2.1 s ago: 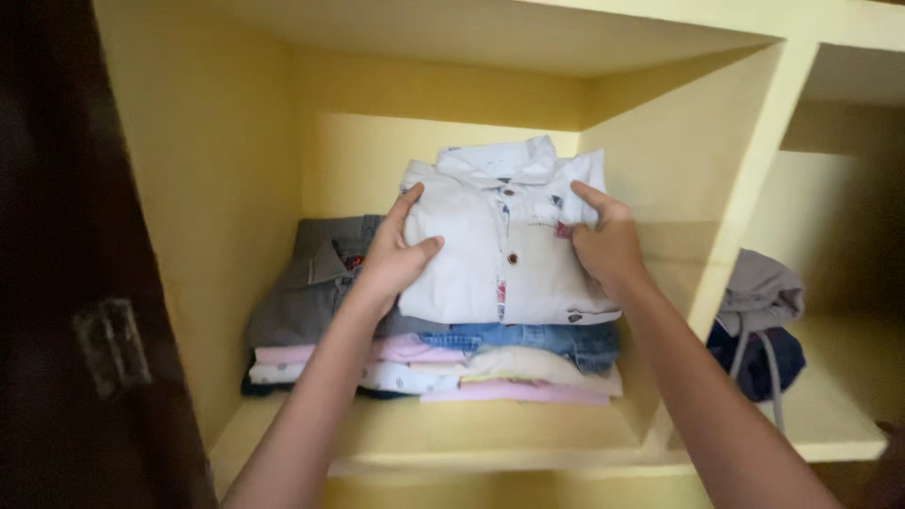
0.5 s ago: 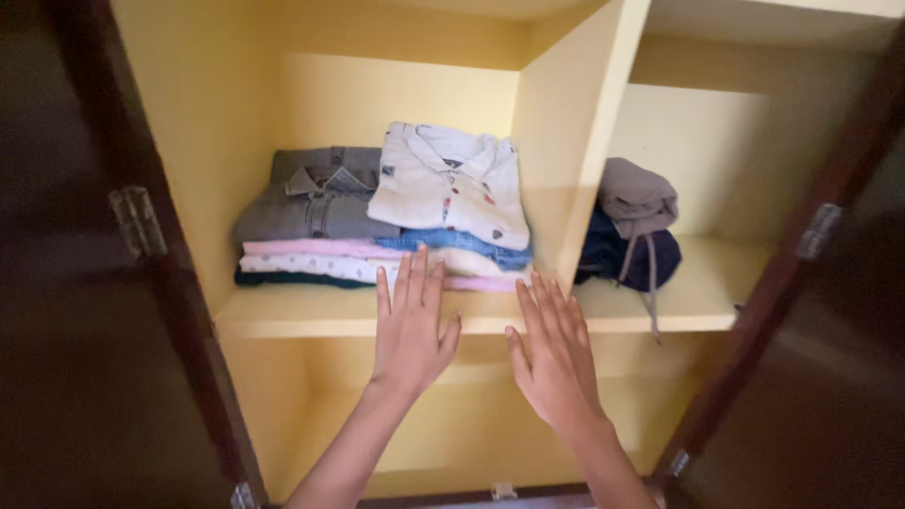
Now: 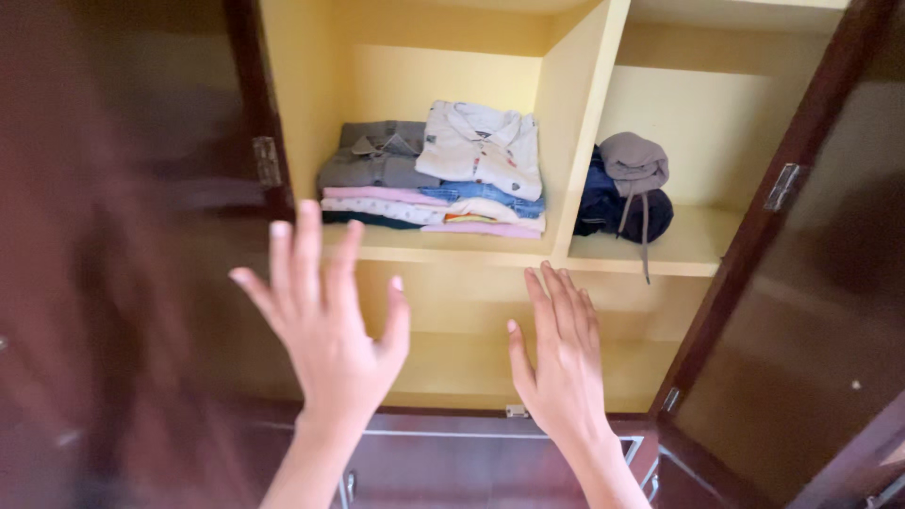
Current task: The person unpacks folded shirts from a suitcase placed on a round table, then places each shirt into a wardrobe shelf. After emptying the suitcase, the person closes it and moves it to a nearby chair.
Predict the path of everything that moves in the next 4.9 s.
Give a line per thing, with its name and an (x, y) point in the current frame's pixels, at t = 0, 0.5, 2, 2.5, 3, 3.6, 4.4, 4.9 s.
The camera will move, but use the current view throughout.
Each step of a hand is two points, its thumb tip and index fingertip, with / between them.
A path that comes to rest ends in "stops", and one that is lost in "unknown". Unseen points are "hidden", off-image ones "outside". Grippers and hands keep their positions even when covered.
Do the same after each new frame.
left wardrobe door, brown with orange inlay: (134, 226) (134, 226) (366, 243) (383, 237) (388, 216) (393, 195) (390, 179) (394, 180)
right wardrobe door, brown with orange inlay: (813, 297) (813, 297) (813, 297) (813, 297) (813, 297) (886, 243) (704, 200) (681, 205)
left hand: (390, 281)/(353, 227) (90, 328)/outside (372, 362)/(282, 261) (485, 291)/(461, 257) (519, 257)/(503, 231) (530, 233)/(518, 215) (524, 219)/(519, 187) (525, 215)/(516, 189)
right hand: (516, 324)/(533, 269) (358, 384)/(373, 317) (411, 410)/(424, 375) (535, 379)/(536, 343) outside (804, 302)/(882, 281) (566, 225)/(646, 194) (541, 209)/(587, 192)

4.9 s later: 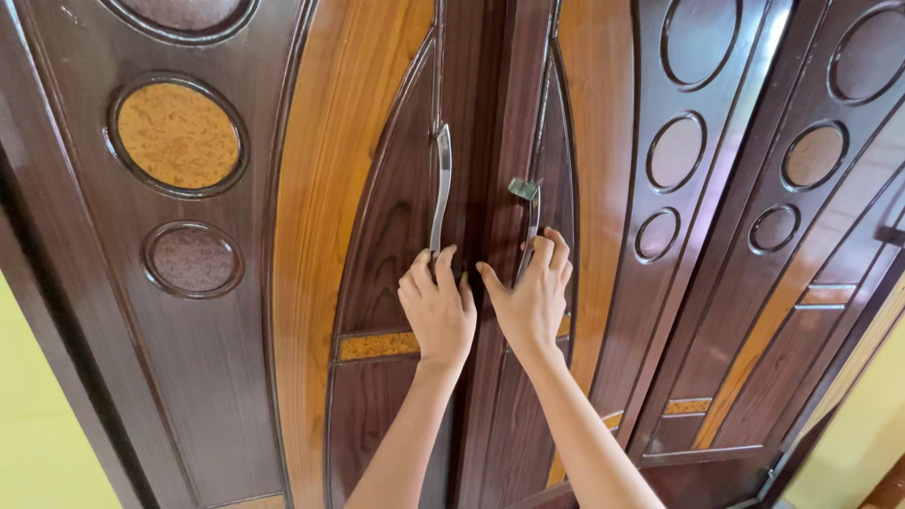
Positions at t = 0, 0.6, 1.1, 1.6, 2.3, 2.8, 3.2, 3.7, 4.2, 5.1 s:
left wardrobe door, brown with orange inlay: (290, 247) (293, 273) (330, 397) (330, 397) (330, 397) (330, 397) (330, 397) hidden hidden hidden
right wardrobe door, brown with orange inlay: (608, 240) (593, 269) (549, 369) (549, 369) (549, 369) (549, 369) (549, 369) hidden hidden hidden
left hand: (462, 274)/(449, 246) (481, 290)/(449, 256) (526, 402)/(498, 344) outside/(591, 453) outside outside unknown
right hand: (481, 267)/(530, 244) (490, 295)/(527, 256) (575, 422)/(606, 376) outside outside unknown

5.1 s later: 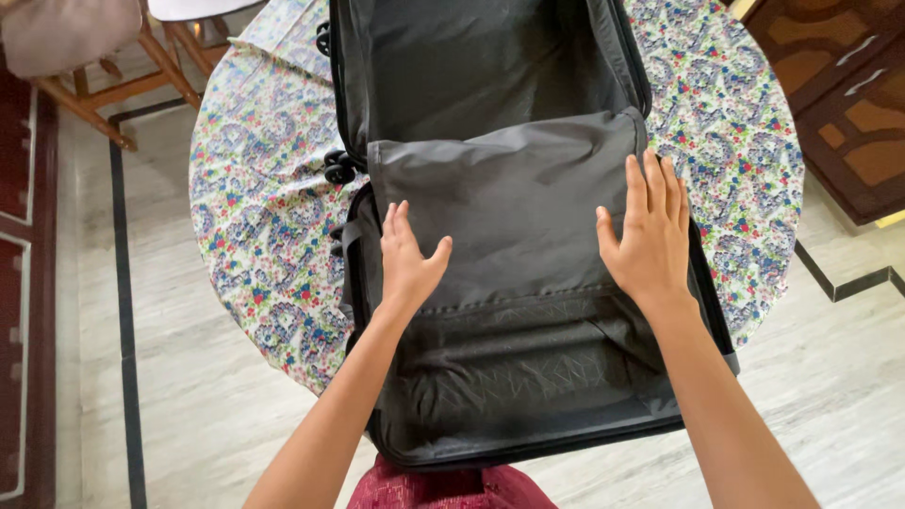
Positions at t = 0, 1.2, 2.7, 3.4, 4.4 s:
black suitcase with grey lining: (516, 212) (517, 207) (515, 178) (499, 168) (495, 154)
left hand: (446, 240)/(400, 201) (439, 279)/(407, 263) (367, 89)/(400, 80) (523, 129)/(499, 114) (524, 136)/(508, 116)
right hand: (604, 211)/(636, 159) (607, 262)/(643, 221) (576, 187)/(570, 200) (613, 140)/(634, 135) (612, 77)/(612, 76)

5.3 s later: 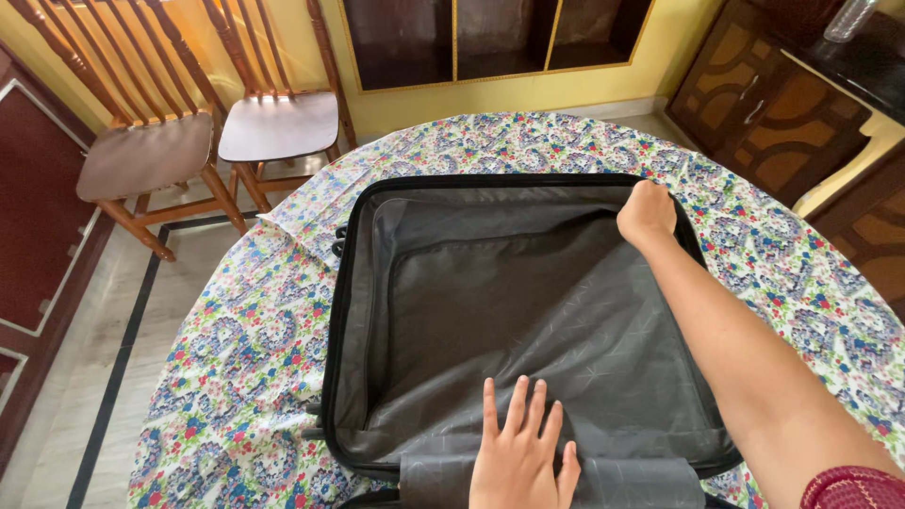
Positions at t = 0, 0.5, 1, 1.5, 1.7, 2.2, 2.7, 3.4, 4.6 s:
black suitcase with grey lining: (523, 361) (525, 360) (535, 353) (539, 344) (539, 340) (549, 331) (552, 325) (553, 330) (546, 437)
left hand: (573, 451)/(553, 405) (571, 451)/(550, 405) (447, 332)/(406, 304) (395, 275)/(377, 271) (387, 286)/(370, 279) (382, 286)/(374, 280) (361, 281)/(346, 257) (354, 278)/(350, 262) (372, 391)/(326, 349)
right hand: (639, 205)/(640, 202) (632, 201)/(631, 199) (646, 230)/(651, 229) (641, 220)/(648, 229) (646, 213)/(652, 217) (498, 204)/(506, 200) (428, 210)/(428, 208) (373, 250)/(373, 246) (480, 502)/(482, 455)

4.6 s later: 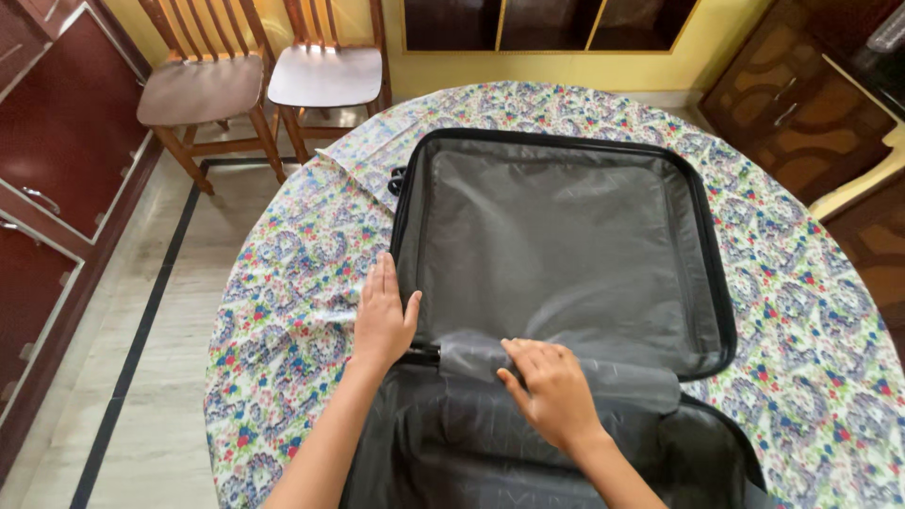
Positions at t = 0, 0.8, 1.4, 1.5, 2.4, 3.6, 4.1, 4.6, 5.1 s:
black suitcase with grey lining: (559, 339) (553, 418) (547, 430) (552, 445) (556, 444) (555, 434) (555, 437) (555, 431) (553, 427)
left hand: (417, 295)/(383, 256) (346, 430)/(334, 452) outside outside/(275, 507) outside outside outside outside outside
right hand: (502, 377)/(506, 345) outside/(768, 480) outside outside outside outside outside outside outside

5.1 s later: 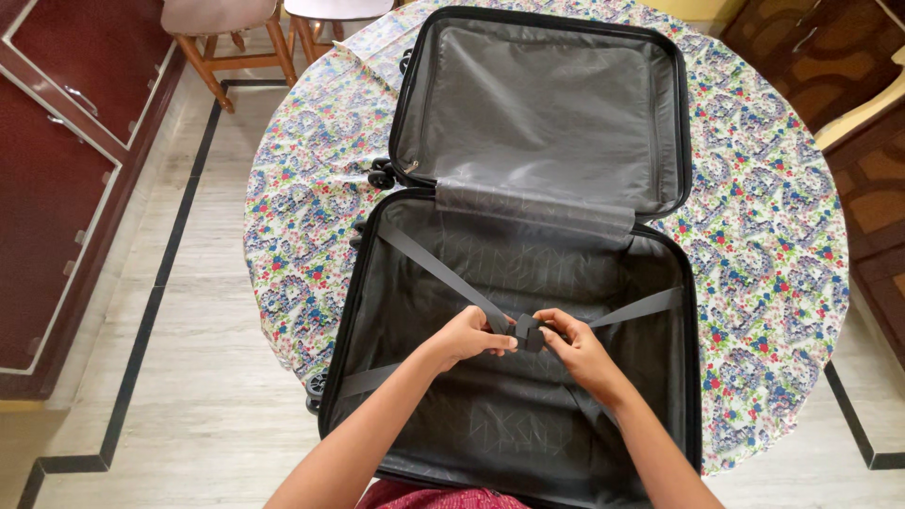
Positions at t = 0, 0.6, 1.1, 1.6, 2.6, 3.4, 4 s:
black suitcase with grey lining: (530, 252) (532, 250) (530, 248) (531, 253) (526, 257) (539, 182) (539, 167)
left hand: (513, 346)/(519, 333) (513, 341)/(519, 333) (509, 335)/(516, 330) (505, 333)/(508, 328) (360, 307)/(341, 297) (384, 211)/(376, 206) (444, 175)/(425, 142)
right hand: (542, 333)/(533, 323) (544, 333)/(529, 333) (547, 334)/(527, 333) (533, 343)/(531, 332) (675, 356)/(690, 339) (688, 253)/(699, 241) (649, 191)/(661, 157)

